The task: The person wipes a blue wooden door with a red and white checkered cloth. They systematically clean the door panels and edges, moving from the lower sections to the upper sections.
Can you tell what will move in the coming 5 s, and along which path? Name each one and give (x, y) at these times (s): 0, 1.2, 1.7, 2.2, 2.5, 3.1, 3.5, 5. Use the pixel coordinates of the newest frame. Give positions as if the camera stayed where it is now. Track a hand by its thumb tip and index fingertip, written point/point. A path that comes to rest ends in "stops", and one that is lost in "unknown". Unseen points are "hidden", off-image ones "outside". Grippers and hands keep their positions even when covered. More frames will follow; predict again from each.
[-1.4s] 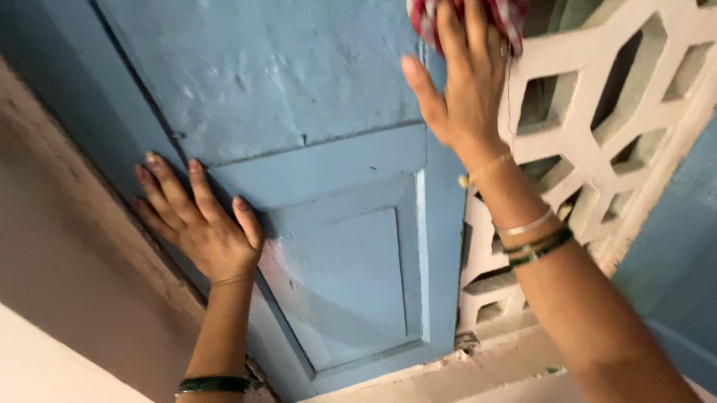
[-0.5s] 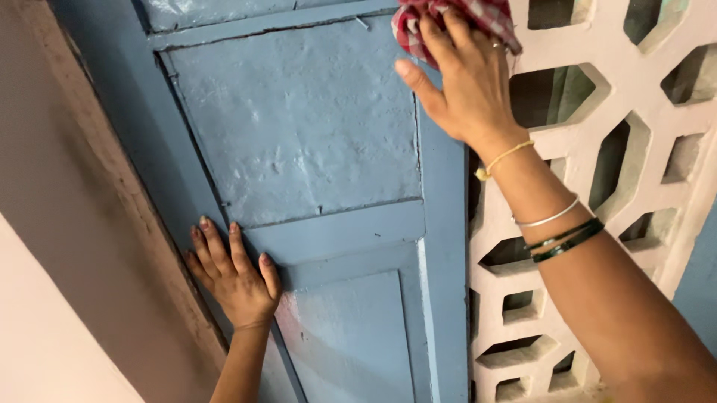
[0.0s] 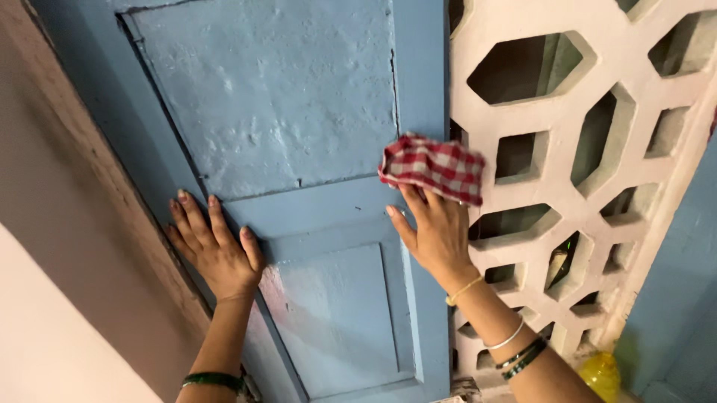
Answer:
red and white checkered cloth: (432, 168) (391, 237) (367, 240) (313, 281) (345, 343) (402, 259) (414, 338) (428, 356)
left hand: (244, 226)/(210, 197) (281, 197)/(267, 147) (288, 197)/(275, 154) (297, 197)/(285, 164) (300, 203)/(288, 165) (297, 208)/(281, 171) (290, 199)/(272, 164) unknown
right hand: (390, 208)/(402, 177) (387, 226)/(416, 211) (357, 238)/(362, 224) (291, 296)/(280, 279) (324, 363)/(309, 345) (404, 267)/(396, 252) (418, 350)/(408, 331) (427, 383)/(421, 348)

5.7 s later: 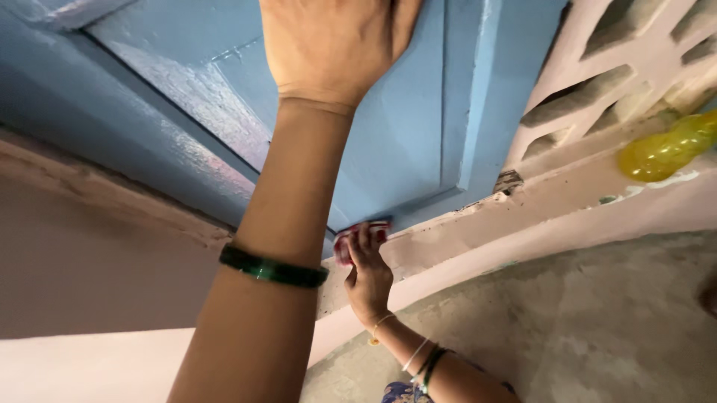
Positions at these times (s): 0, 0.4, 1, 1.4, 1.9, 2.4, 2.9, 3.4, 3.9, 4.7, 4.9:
red and white checkered cloth: (361, 238) (391, 219) (407, 204) (358, 222) (373, 219) (453, 195) (402, 204) (446, 200) (408, 207) (371, 216) (441, 191)
right hand: (359, 266)/(349, 234) (362, 242)/(352, 235) (400, 233)/(384, 219) (356, 245)/(348, 234) (374, 243)/(360, 231) (447, 213)/(437, 202) (377, 221)/(368, 212) (416, 209)/(407, 212) (404, 226)/(389, 222) (371, 233)/(364, 227) (441, 209)/(424, 201)

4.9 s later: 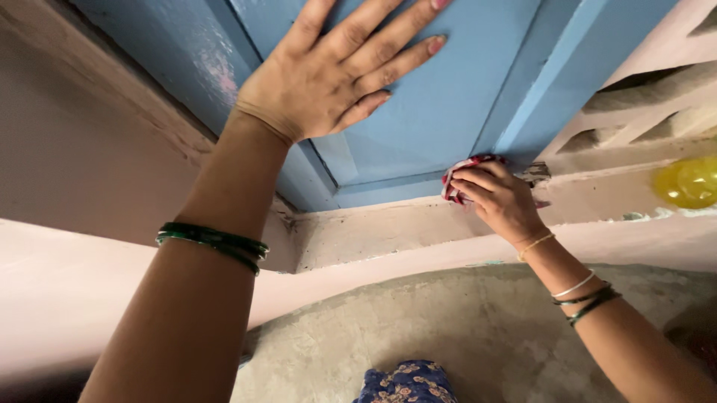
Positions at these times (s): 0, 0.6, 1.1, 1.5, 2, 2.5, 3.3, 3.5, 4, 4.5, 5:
red and white checkered cloth: (470, 176) (361, 192) (418, 187) (375, 203) (476, 146) (503, 83) (502, 47) (510, 57) (357, 161) (381, 207) (478, 191)
left hand: (372, 96)/(421, 45) (382, 97)/(426, 42) (399, 99)/(434, 45) (393, 99)/(439, 43) (389, 103)/(443, 45) (393, 104)/(443, 46) (393, 112)/(443, 51) (356, 29)/outside outside outside outside
right hand: (465, 196)/(450, 183) (359, 214)/(351, 202) (400, 208)/(398, 202) (380, 221)/(365, 210) (451, 166)/(472, 131) (450, 122)/(494, 70) (429, 84)/(469, 22) (444, 90)/(479, 29) (317, 192)/(299, 166) (362, 235)/(333, 220) (464, 212)/(435, 194)

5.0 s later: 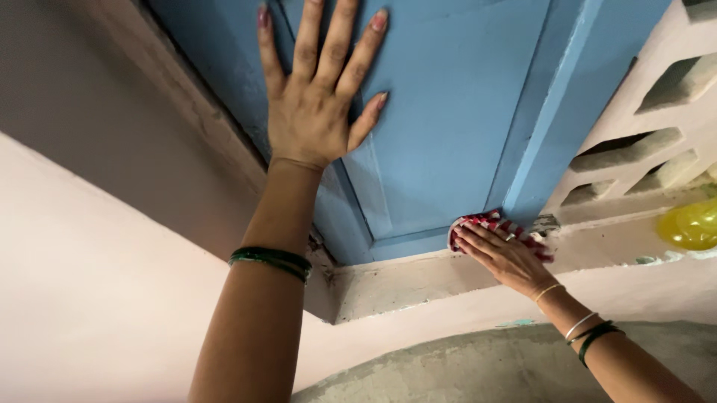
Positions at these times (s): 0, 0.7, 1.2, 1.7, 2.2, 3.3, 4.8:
red and white checkered cloth: (493, 232) (515, 253) (558, 185) (555, 223) (560, 209) (630, 32) outside
left hand: (387, 86)/(381, 17) (409, 74)/(404, 1) (497, 76)/(529, 11) (512, 75)/(540, 10) (510, 75)/(538, 6) (484, 75)/outside outside
right hand: (483, 252)/(454, 236) (522, 232)/(541, 209) (530, 183)/(567, 176) (558, 176)/(576, 167) (579, 173)/(576, 165) (580, 46)/(629, 2) outside

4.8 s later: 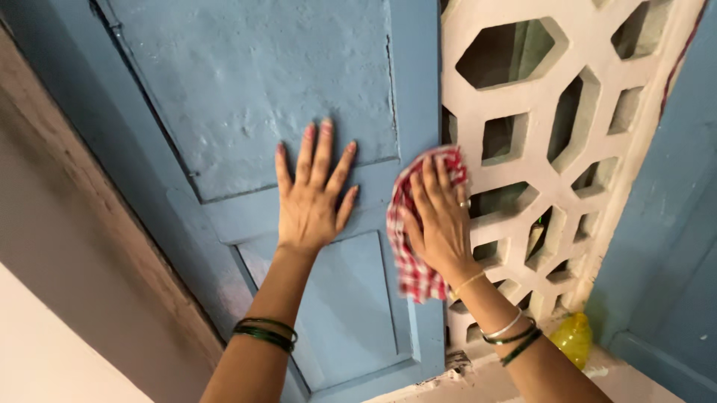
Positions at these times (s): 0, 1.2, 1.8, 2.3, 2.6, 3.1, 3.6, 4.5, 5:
red and white checkered cloth: (423, 222) (378, 217) (377, 211) (370, 200) (379, 147) (321, 128) (319, 105) (298, 133) (301, 152)
left hand: (356, 188)/(352, 144) (369, 213)/(347, 161) (373, 225)/(348, 162) (368, 231)/(344, 166) (367, 234)/(339, 171) (246, 144)/(196, 87) (254, 155)/(201, 91) (275, 167)/(225, 100) (276, 171)/(227, 104)
right hand: (405, 215)/(416, 179) (365, 203)/(374, 175) (353, 199)/(372, 170) (344, 192)/(360, 161) (331, 156)/(340, 122) (277, 107)/(290, 59) (274, 81)/(285, 35) (253, 136)/(245, 84) (258, 160)/(249, 113)

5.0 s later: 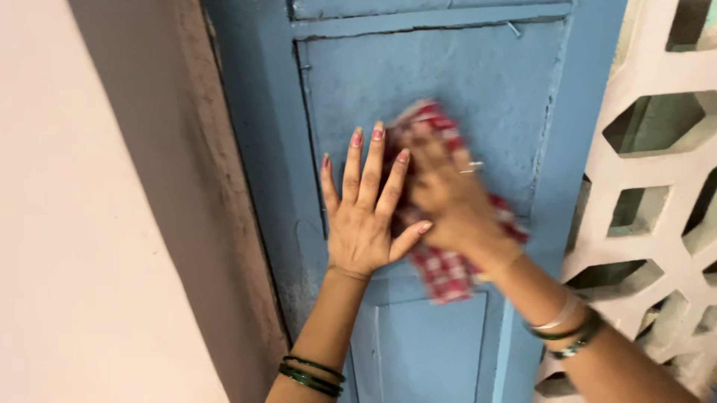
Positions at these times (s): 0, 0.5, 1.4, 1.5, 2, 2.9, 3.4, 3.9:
red and white checkered cloth: (448, 201) (383, 169) (517, 154) (512, 144) (501, 196) (533, 239) (427, 249) (524, 254)
left hand: (435, 218)/(402, 148) (435, 222)/(402, 150) (433, 223)/(401, 152) (437, 224)/(402, 150) (410, 215)/(374, 156) (410, 225)/(368, 165) (408, 226)/(370, 170) (395, 223)/(371, 174)
right hand: (400, 203)/(403, 158) (358, 179)/(357, 129) (467, 145)/(489, 116) (463, 125)/(493, 87) (467, 200)/(475, 173) (505, 230)/(532, 202) (404, 259)/(415, 232) (522, 235)/(548, 204)

